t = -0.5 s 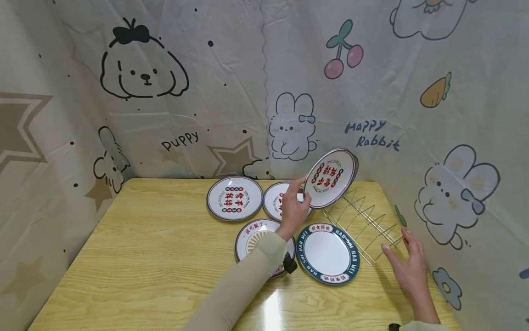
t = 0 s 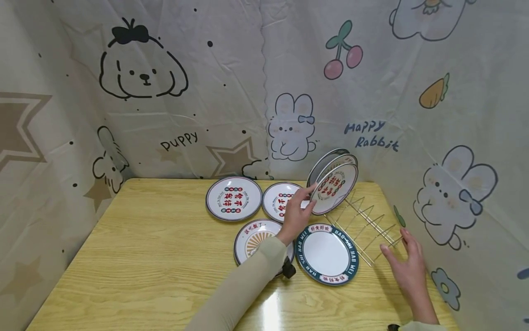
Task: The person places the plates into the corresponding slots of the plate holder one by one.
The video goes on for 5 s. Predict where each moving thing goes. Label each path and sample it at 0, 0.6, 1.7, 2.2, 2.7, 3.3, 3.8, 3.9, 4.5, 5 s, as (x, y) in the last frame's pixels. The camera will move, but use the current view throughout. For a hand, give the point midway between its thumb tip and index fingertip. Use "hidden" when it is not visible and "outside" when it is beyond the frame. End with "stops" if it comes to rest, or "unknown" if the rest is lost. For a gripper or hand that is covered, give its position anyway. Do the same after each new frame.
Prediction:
white plate with red characters: (334, 188) (336, 186) (341, 186) stops
left hand: (315, 191) (316, 190) (320, 194) (306, 189) (250, 183) (201, 191) (209, 195) (209, 195) (208, 198) (202, 197)

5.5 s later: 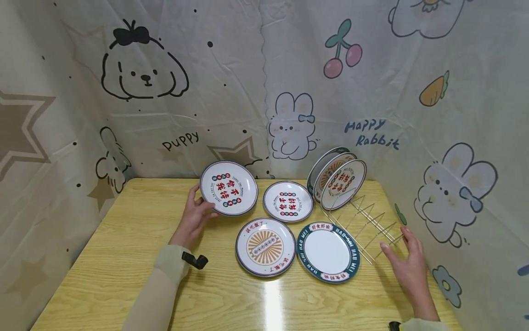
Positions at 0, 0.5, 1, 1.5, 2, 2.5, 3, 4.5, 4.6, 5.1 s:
white plate with red characters: (228, 188) (236, 184) (251, 184) (271, 188) (297, 194) (318, 193) (330, 195) (348, 194) stops
left hand: (210, 192) (219, 191) (233, 193) (252, 198) (276, 203) (298, 203) (312, 205) (328, 202) stops

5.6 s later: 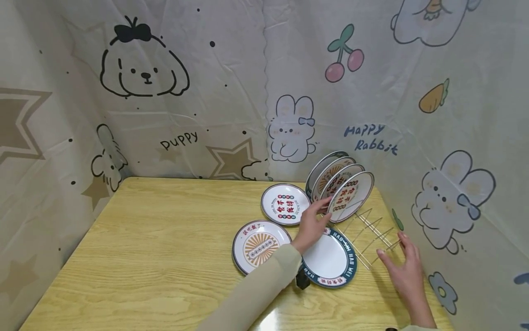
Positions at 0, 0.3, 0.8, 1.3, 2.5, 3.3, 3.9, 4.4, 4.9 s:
orange sunburst plate: (260, 247) (260, 247) (260, 247) (260, 247) (260, 247) (263, 248) (263, 248) (262, 231) (268, 223)
left hand: (329, 204) (328, 204) (322, 207) (275, 202) (233, 224) (240, 229) (240, 230) (238, 226) (244, 222)

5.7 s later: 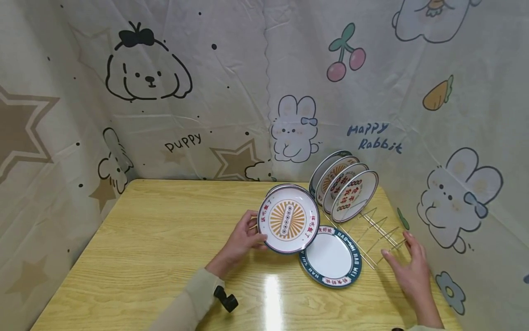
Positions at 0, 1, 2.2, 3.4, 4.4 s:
orange sunburst plate: (288, 220) (320, 216) (347, 212) (354, 208) (362, 207)
left hand: (266, 224) (301, 224) (329, 221) (333, 215) (341, 217)

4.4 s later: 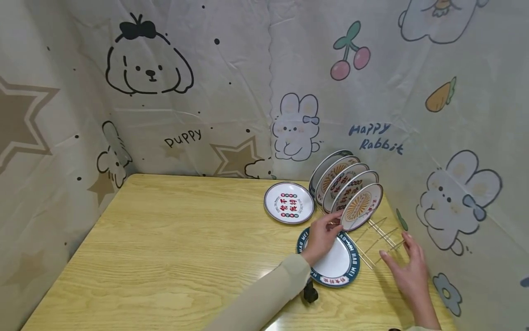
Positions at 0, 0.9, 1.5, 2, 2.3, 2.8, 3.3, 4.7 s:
teal-rimmed white plate: (332, 259) (332, 259) (332, 259) (330, 258) (328, 260) (326, 260) (324, 250) (348, 227)
left hand: (340, 217) (330, 220) (301, 227) (303, 240) (300, 240) (302, 245) (301, 239) (327, 231)

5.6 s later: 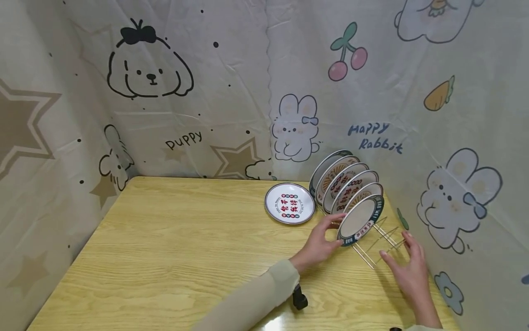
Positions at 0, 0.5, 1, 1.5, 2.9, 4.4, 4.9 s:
teal-rimmed white plate: (360, 221) (362, 218) (364, 217) (368, 217) stops
left hand: (342, 226) (341, 222) (343, 223) (347, 223) (340, 220) (268, 201) (269, 204)

